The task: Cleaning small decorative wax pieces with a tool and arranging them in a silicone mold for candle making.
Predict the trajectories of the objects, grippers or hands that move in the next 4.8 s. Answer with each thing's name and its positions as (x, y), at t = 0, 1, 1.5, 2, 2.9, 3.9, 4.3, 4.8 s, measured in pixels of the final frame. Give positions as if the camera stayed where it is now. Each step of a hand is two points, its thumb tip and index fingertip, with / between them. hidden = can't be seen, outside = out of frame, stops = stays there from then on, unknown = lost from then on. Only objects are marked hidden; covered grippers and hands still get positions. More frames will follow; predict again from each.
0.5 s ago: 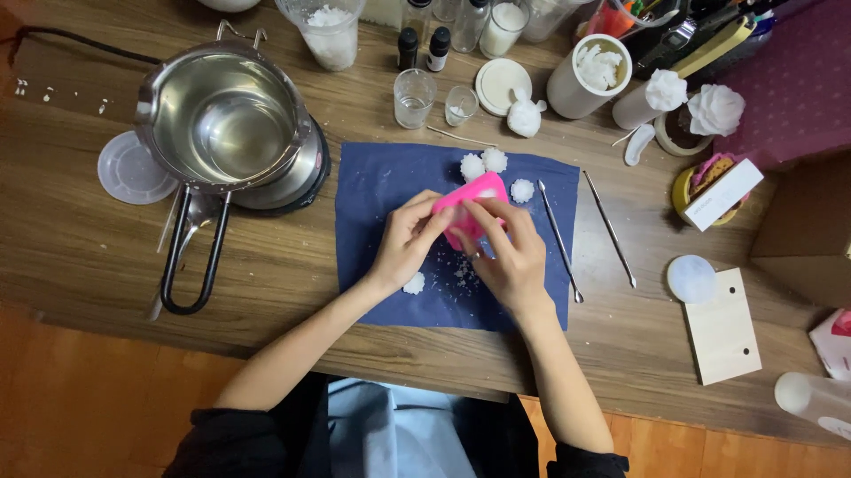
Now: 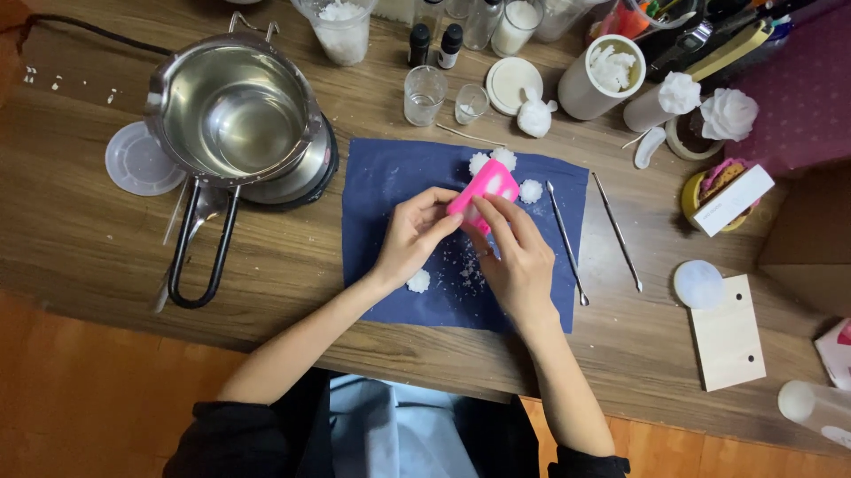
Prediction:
pink silicone mold: (484, 195) (482, 194) (470, 185) (466, 185) (445, 206) (450, 221) stops
white wax flower piece: hidden (463, 209) (469, 214) (481, 206) (473, 217) (470, 221) (466, 224) (461, 220)
left hand: (467, 214)/(472, 201) (448, 196)/(464, 190) (457, 221)/(452, 180) (459, 210)/(456, 184) (460, 219)/(457, 196) (461, 204)/(474, 196) (469, 213)/(469, 203) (453, 204)/(460, 199)
right hand: (475, 222)/(475, 200) (469, 223)/(479, 204) (468, 225)/(488, 203) (480, 220)/(493, 193) (477, 227)/(482, 196) (461, 227)/(474, 200) (461, 225)/(464, 204) (456, 226)/(464, 207)

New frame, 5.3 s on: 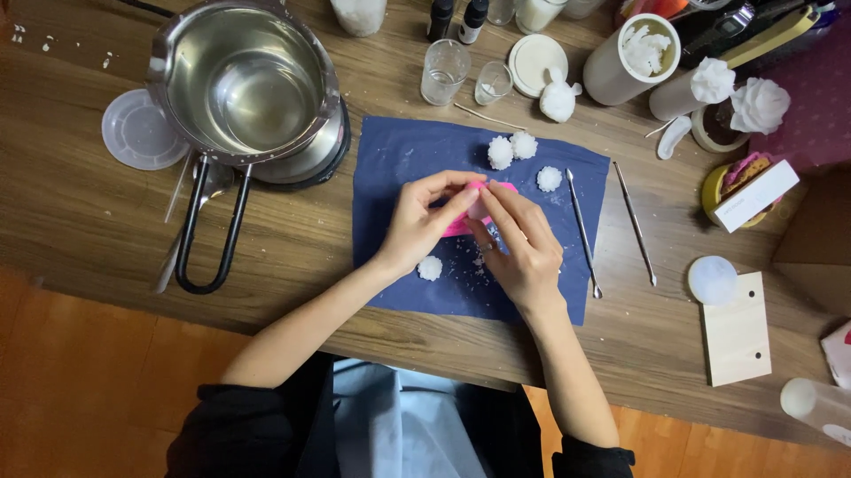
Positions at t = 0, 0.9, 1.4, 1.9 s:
pink silicone mold: (472, 210) (472, 211) (477, 200) (472, 193)
white wax flower piece: (477, 208) (483, 219) (590, 162) (567, 159)
left hand: (482, 195)/(489, 182) (467, 183)/(477, 174) (448, 167)/(458, 159) (442, 162)/(452, 154)
right hand: (475, 213)/(481, 190) (475, 219)/(488, 203) (592, 170)/(600, 141) (567, 158)/(588, 132)

